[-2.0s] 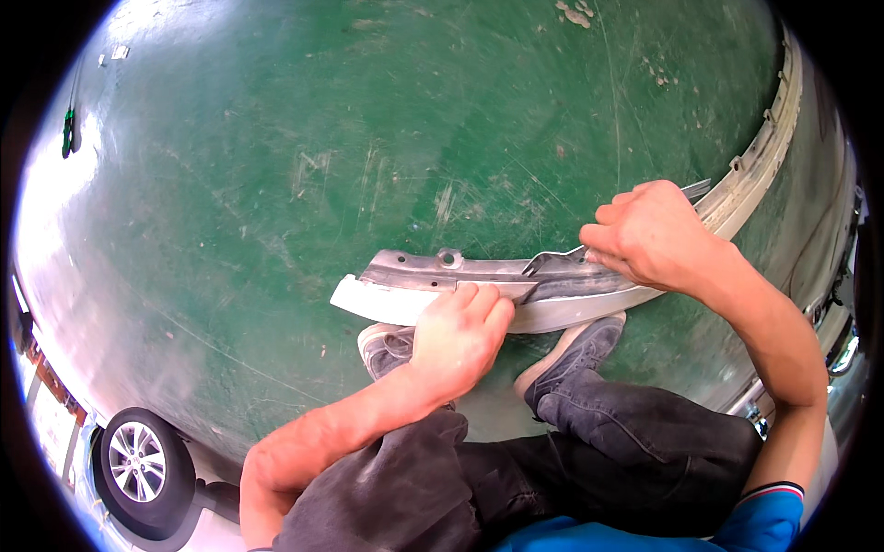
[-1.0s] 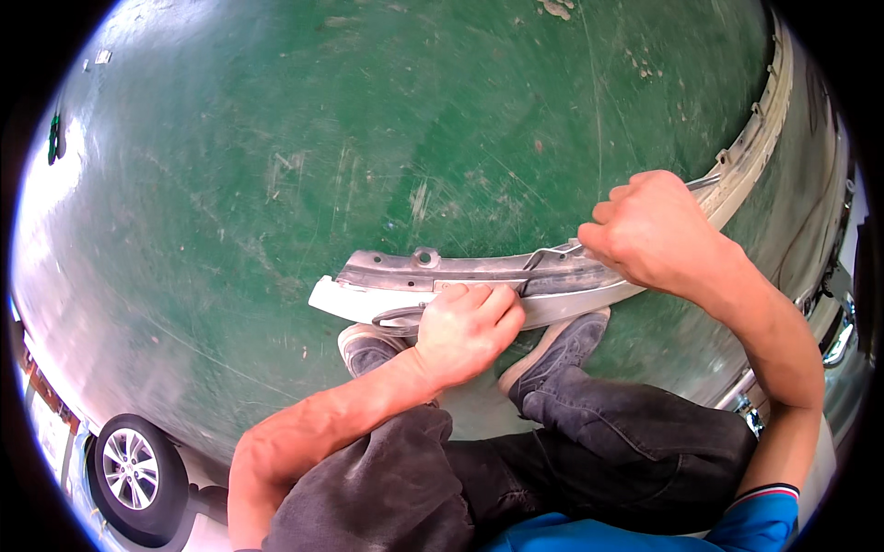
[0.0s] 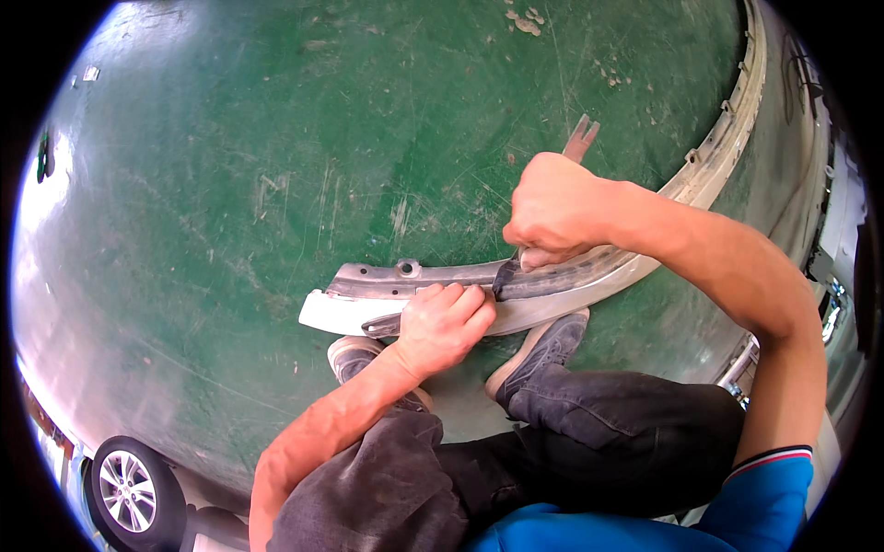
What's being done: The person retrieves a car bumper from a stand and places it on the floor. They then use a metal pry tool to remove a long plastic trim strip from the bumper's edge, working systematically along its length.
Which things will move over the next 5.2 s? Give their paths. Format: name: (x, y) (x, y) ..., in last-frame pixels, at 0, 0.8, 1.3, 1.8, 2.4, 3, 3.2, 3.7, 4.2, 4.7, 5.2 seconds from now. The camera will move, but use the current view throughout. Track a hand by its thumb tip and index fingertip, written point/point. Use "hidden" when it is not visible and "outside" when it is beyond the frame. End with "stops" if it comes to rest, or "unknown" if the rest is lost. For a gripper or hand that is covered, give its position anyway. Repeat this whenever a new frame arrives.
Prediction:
forked metal pry tool: (550, 196) (652, 223) (633, 258) (644, 233) (659, 241) (664, 182) (679, 178) (621, 183) (630, 200) (573, 203) (565, 184)
long grey plastic trim strip: (569, 273) (585, 269) (575, 270) (584, 265) (601, 261) (605, 270) (578, 272) (555, 289) (566, 298) (563, 284) (567, 280)
left hand: (478, 322)/(483, 306) (488, 347)/(487, 293) (510, 305)/(510, 285) (549, 277)/(543, 257) (580, 270)/(555, 236) (615, 245)/(598, 233) (558, 295)/(541, 270) (563, 302)/(557, 291) (570, 325)/(574, 309) (562, 314)/(564, 301) (559, 301)/(565, 293)
right hand: (539, 256)/(547, 233) (646, 234)/(652, 222) (629, 266)/(626, 263) (649, 241)/(643, 226) (671, 256)/(659, 230) (694, 156)/(655, 148) (700, 162)/(662, 160) (641, 162)/(603, 193) (648, 182)/(613, 214) (581, 201)/(568, 234) (564, 156)/(562, 201)

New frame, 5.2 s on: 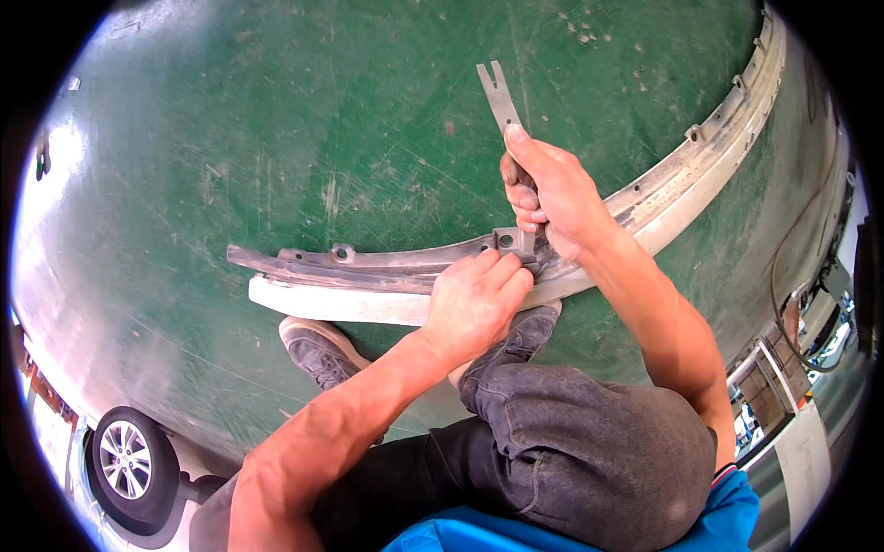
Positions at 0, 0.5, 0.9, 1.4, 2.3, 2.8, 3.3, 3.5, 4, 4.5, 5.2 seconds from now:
forked metal pry tool: (518, 159) (578, 178) (617, 196) (600, 191) (690, 163) (705, 156) (697, 146) (672, 142) (662, 143) (619, 122) (599, 124)
long grey plastic trim strip: (525, 270) (529, 276) (533, 282) (533, 287) (550, 315) (551, 270) (552, 291) (552, 287) (550, 285) (543, 272) (529, 264)
left hand: (514, 294)/(520, 286) (516, 303)/(527, 284) (520, 313)/(526, 299) (523, 323)/(525, 310) (533, 323)/(536, 314) (584, 271)/(564, 256) (619, 261)/(620, 238) (618, 268)/(624, 239) (620, 270)/(623, 240) (606, 252)/(618, 228) (609, 243)/(610, 226)
right hand: (516, 125)/(515, 179) (589, 154)/(557, 196) (645, 170)/(600, 197) (620, 174)/(580, 209) (726, 137)/(690, 158) (728, 140)/(695, 161) (723, 125)/(684, 153) (693, 123)/(658, 165) (673, 126)/(651, 170) (615, 109)/(619, 152) (573, 89)/(594, 130)

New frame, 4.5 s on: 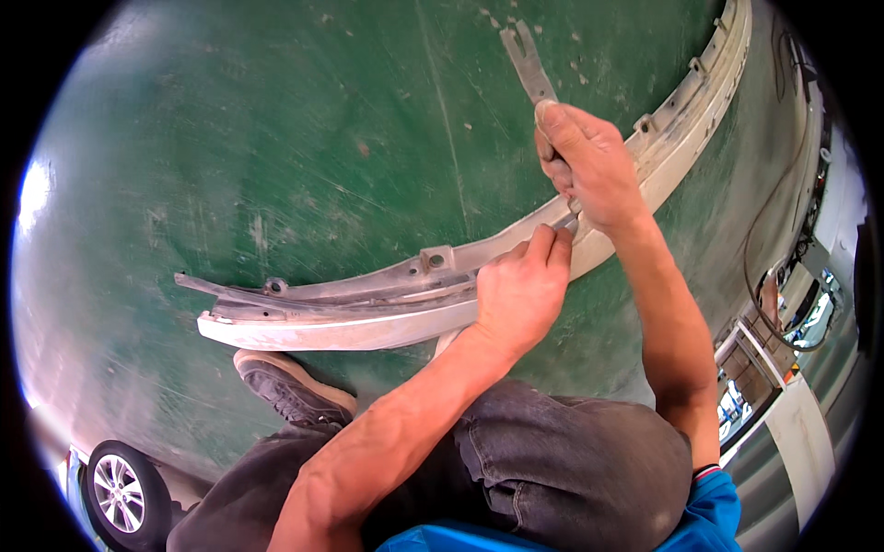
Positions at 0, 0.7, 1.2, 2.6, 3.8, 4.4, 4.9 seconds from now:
forked metal pry tool: (550, 121) (534, 124) (670, 66) (652, 267) (658, 32) (624, 53) (615, 64)
long grey plastic trim strip: (483, 287) (468, 280) (449, 209) (616, 237) (569, 227) (599, 246) (593, 241)
left hand: (550, 260)/(562, 234) (553, 251)/(554, 233) (579, 225)/(566, 196) (610, 265)/(579, 217) (639, 175)/(610, 176) (652, 211)/(648, 185) (643, 184)/(634, 178)
right hand: (544, 106)/(552, 155) (503, 89)/(529, 131) (713, 13)/(696, 41) (666, 256)/(653, 252) (655, 30)/(628, 45) (622, 55)/(618, 87) (617, 69)/(626, 106)

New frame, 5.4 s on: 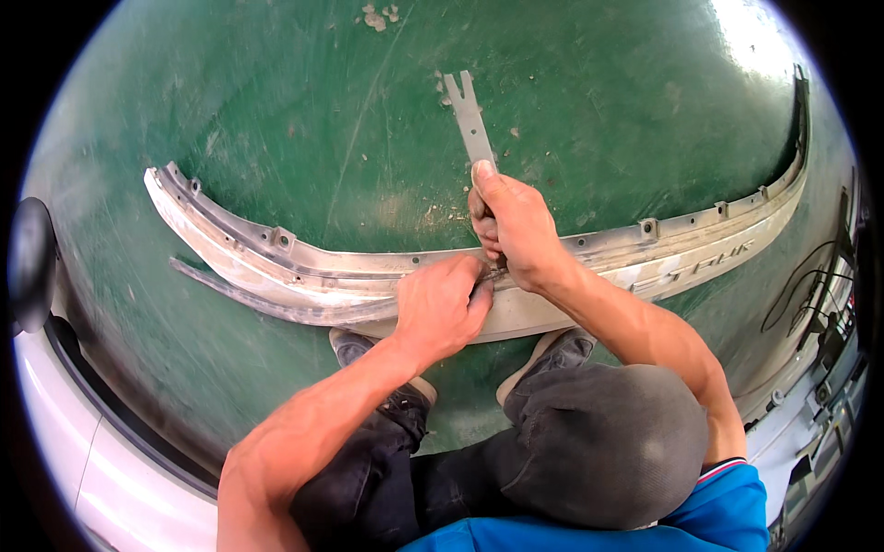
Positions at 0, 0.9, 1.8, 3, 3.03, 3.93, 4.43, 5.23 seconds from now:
forked metal pry tool: (483, 168) (661, 135) (632, 161) (643, 135) (654, 133) (718, 158) (700, 159) (661, 155)
long grey plastic trim strip: (401, 305) (447, 289) (515, 301) (500, 273) (493, 274) (545, 275) (563, 281) (557, 285)
left hand: (486, 284)/(477, 276) (545, 285)/(511, 266) (588, 295)/(591, 283) (593, 257)/(580, 230) (597, 252)/(581, 226) (642, 264)/(618, 240) (654, 262)/(648, 248) (650, 262)/(651, 251)
right hand: (482, 164)/(483, 213) (674, 116)/(638, 124) (636, 152)/(613, 188) (646, 116)/(632, 149) (657, 114)/(641, 147) (729, 142)/(705, 168) (708, 143)/(687, 176) (669, 146)/(660, 184)

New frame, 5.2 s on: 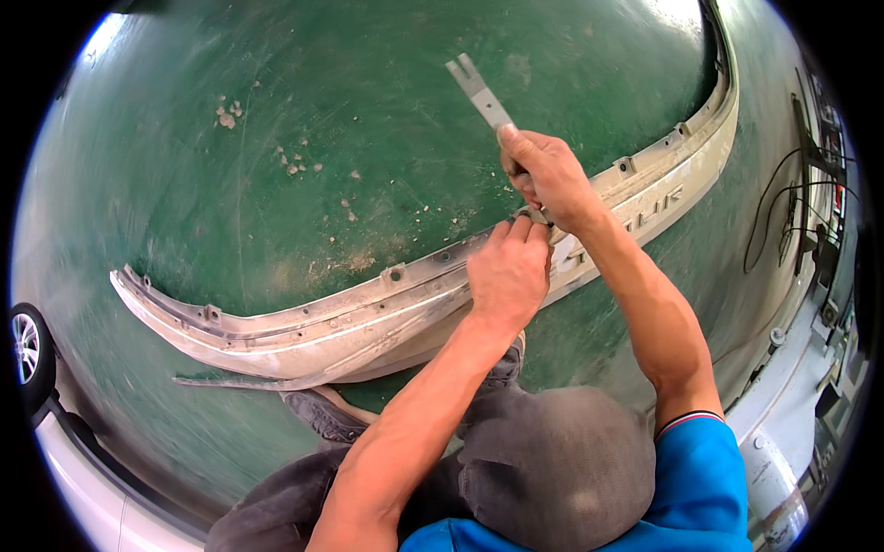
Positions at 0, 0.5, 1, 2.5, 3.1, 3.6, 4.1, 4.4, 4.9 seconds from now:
forked metal pry tool: (508, 138) (581, 134) (560, 132) (569, 129) (529, 140) (511, 167) (518, 147) (514, 149) (570, 139)
long grey plastic trim strip: (445, 304) (448, 305) (448, 303) (443, 304) (440, 306) (441, 305) (441, 304) (432, 294) (428, 288)
left hand: (545, 251)/(540, 240) (544, 252)/(542, 241) (542, 263)/(544, 249) (545, 257)/(541, 244) (545, 254)/(539, 244) (540, 254)/(536, 244) (547, 254)/(533, 247) (554, 243)/(534, 221) (556, 225)/(532, 218)
right hand: (512, 124)/(519, 168) (579, 109)/(566, 156) (563, 117)/(554, 167) (576, 104)/(560, 140) (530, 134)/(530, 176) (508, 166)/(521, 202) (512, 130)/(526, 171) (502, 127)/(516, 158) (573, 95)/(560, 135)

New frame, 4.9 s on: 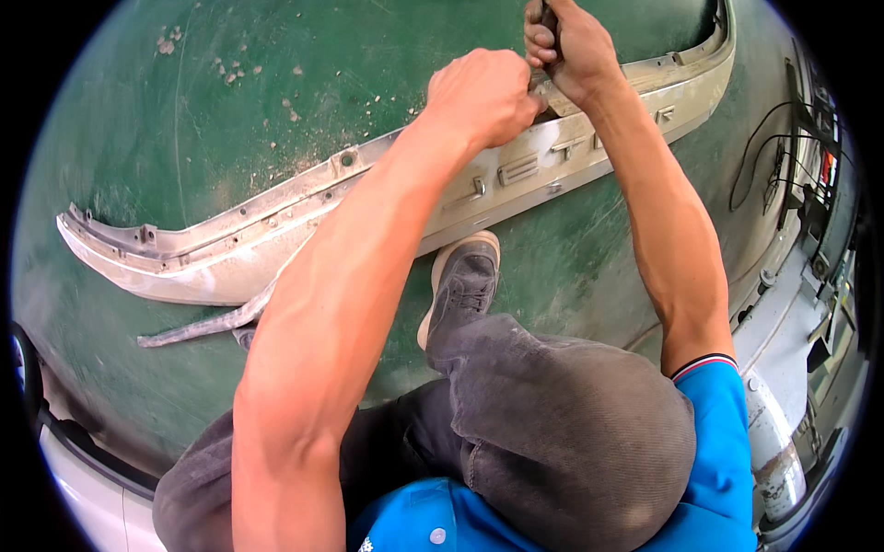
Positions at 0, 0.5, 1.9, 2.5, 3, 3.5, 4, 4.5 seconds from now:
forked metal pry tool: (548, 21) (534, 26) outside (716, 174) (587, 104) (576, 40) (500, 57) (470, 64)
long grey plastic trim strip: (387, 179) (409, 218) (403, 205) (435, 220) (367, 201) (377, 216) (394, 238) (392, 237)
left hand: (535, 105)/(507, 101) (534, 137)/(519, 132) (537, 125)/(520, 117) (506, 184)/(487, 151) (409, 219)/(365, 189) (463, 190)/(439, 185) (467, 212)/(469, 187) (472, 212)/(470, 189)
right hand: outside/(538, 15) outside/(523, 40) outside (714, 158)/(705, 186) (583, 108)/(592, 123) (585, 25)/(541, 39) (501, 46)/(483, 91) (458, 62)/(455, 104)

